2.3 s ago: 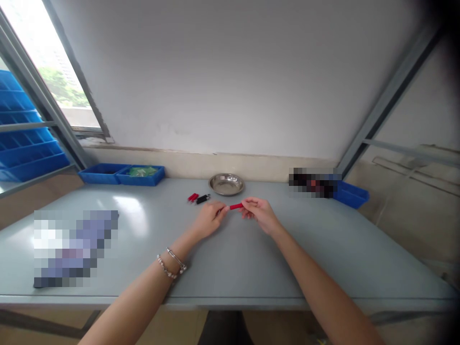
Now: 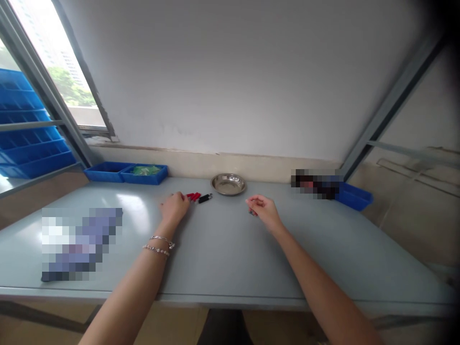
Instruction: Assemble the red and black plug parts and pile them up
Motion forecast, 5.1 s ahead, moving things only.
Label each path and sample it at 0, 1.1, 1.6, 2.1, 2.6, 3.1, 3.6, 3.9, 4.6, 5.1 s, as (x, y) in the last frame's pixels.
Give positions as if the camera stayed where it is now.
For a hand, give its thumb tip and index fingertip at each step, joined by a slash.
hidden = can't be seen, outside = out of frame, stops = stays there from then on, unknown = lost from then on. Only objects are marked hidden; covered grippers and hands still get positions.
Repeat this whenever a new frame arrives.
black plug barrel: (204, 199) (204, 199) (204, 199) (204, 199) (204, 199) (204, 199) (205, 199) (226, 203) (234, 207) (234, 207)
small metal tip: (211, 196) (211, 196) (211, 196) (211, 196) (211, 196) (211, 196) (212, 198) (234, 201) hidden hidden
left hand: (186, 197)/(185, 201) (189, 197)/(188, 199) (192, 197)/(191, 200) (193, 198)/(192, 200) (199, 201)/(199, 201) (199, 204)/(199, 202) (199, 204)/(198, 204) (219, 204)/(217, 206) (229, 208)/(227, 211) (228, 208)/(226, 210)
right hand: (246, 201)/(249, 203) (252, 199)/(254, 201) (248, 203)/(246, 203) (248, 210)/(246, 209) (249, 209)/(249, 209) (250, 209)/(250, 208) (249, 208)/(249, 207) (242, 202)/(243, 204) (241, 203)/(244, 213) (242, 202)/(250, 212)

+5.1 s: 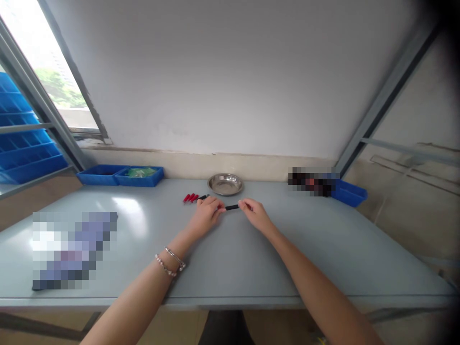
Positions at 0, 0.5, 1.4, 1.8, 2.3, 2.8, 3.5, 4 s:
black plug barrel: (231, 207) (231, 207) (230, 206) (230, 207) (230, 208) (231, 210) (200, 187) (173, 197)
left hand: (225, 209)/(223, 211) (224, 208)/(223, 211) (223, 207)/(222, 210) (224, 209)/(223, 212) (223, 209)/(223, 213) (224, 211)/(224, 215) (195, 193)/(194, 195) (171, 200)/(169, 205)
right hand: (239, 202)/(247, 212) (239, 203)/(244, 212) (238, 205)/(238, 205) (238, 204)/(239, 210) (240, 207)/(237, 206) (239, 206)/(239, 211) (243, 204)/(243, 205) (245, 204)/(244, 202)

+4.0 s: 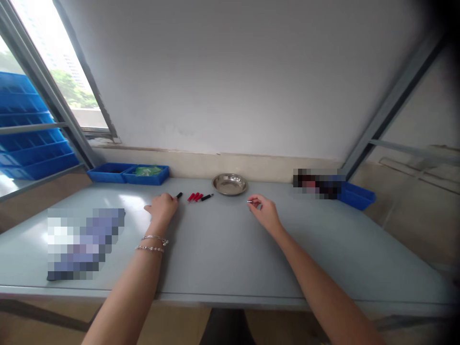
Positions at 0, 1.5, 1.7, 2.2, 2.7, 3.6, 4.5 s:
black plug barrel: (206, 197) (206, 197) (205, 197) (206, 198) (224, 198) (235, 206) (235, 205)
small metal tip: (212, 196) (211, 194) (210, 194) (211, 195) (232, 196) hidden hidden
left hand: (177, 198)/(174, 203) (202, 201)/(201, 200) (202, 201)/(201, 200) (202, 202)/(201, 202) (217, 201)/(215, 201) (227, 206)/(225, 210) (227, 206)/(226, 209)
right hand: (250, 203)/(248, 202) (254, 201)/(251, 201) (251, 203)/(250, 203) (250, 208)/(251, 208) (246, 199)/(247, 201) (242, 202)/(247, 214) (242, 204)/(245, 212)

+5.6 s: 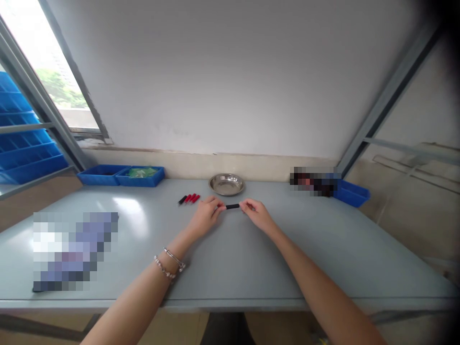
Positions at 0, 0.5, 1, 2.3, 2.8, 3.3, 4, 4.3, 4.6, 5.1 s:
red plug barrel: (188, 198) (188, 198) (188, 198) (188, 198) (188, 198) (189, 198) (194, 199) (198, 200) stops
red plug barrel: (193, 197) (193, 197) (193, 197) (193, 197) (193, 197) (192, 198) (198, 199) (201, 201) stops
red plug barrel: (196, 198) (196, 198) (196, 198) (196, 198) (196, 198) (196, 198) (201, 199) (204, 203) stops
black plug barrel: (183, 199) (183, 199) (183, 199) (183, 199) (183, 199) (184, 198) (191, 198) (194, 199) stops
black plug barrel: (232, 206) (232, 206) (232, 205) (170, 197) (176, 197) (182, 196) (189, 196) (191, 197) stops
left hand: (225, 207)/(224, 210) (225, 207)/(224, 210) (225, 206)/(224, 210) (168, 200)/(163, 204) (176, 199)/(172, 201) (197, 201)/(183, 197) (198, 203)/(191, 198) (200, 204)/(195, 198) stops

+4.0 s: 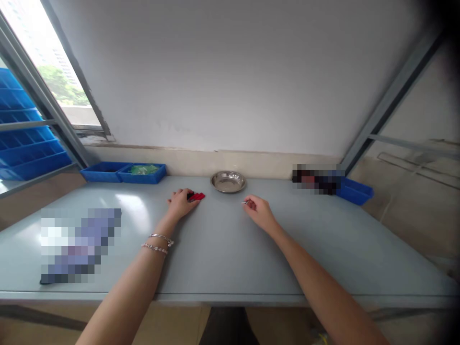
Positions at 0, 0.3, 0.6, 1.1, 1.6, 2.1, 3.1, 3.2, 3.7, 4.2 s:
left hand: (199, 200)/(192, 195) (201, 201)/(197, 195) (200, 202)/(198, 195) (203, 202)/(199, 195) (202, 201)/(200, 198) (203, 201)/(202, 198) (202, 202)/(200, 200) (201, 203)/(199, 201) stops
right hand: (244, 204)/(244, 205) (244, 205)/(244, 205) (244, 205)/(244, 204) (245, 205)/(244, 204) (248, 202)/(247, 201) (248, 202)/(247, 201) (256, 206)/(259, 208) (257, 208)/(261, 211) (253, 212)/(255, 213) (254, 209)/(254, 210)

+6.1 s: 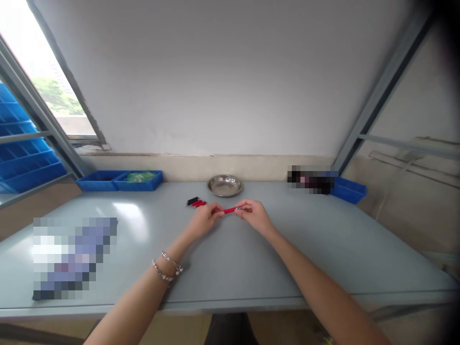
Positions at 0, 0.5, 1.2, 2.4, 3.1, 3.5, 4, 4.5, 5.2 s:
red plug barrel: (229, 211) (230, 210) (229, 210) (227, 208) (227, 209) (228, 209) (227, 209) (227, 210) (222, 204)
left hand: (223, 212)/(222, 215) (223, 212)/(223, 213) (221, 209)/(223, 210) (221, 207)/(221, 207) (221, 207)/(221, 208) (221, 207)/(221, 208) (221, 207)/(222, 208) (221, 208)/(222, 209) (216, 203)/(216, 204)

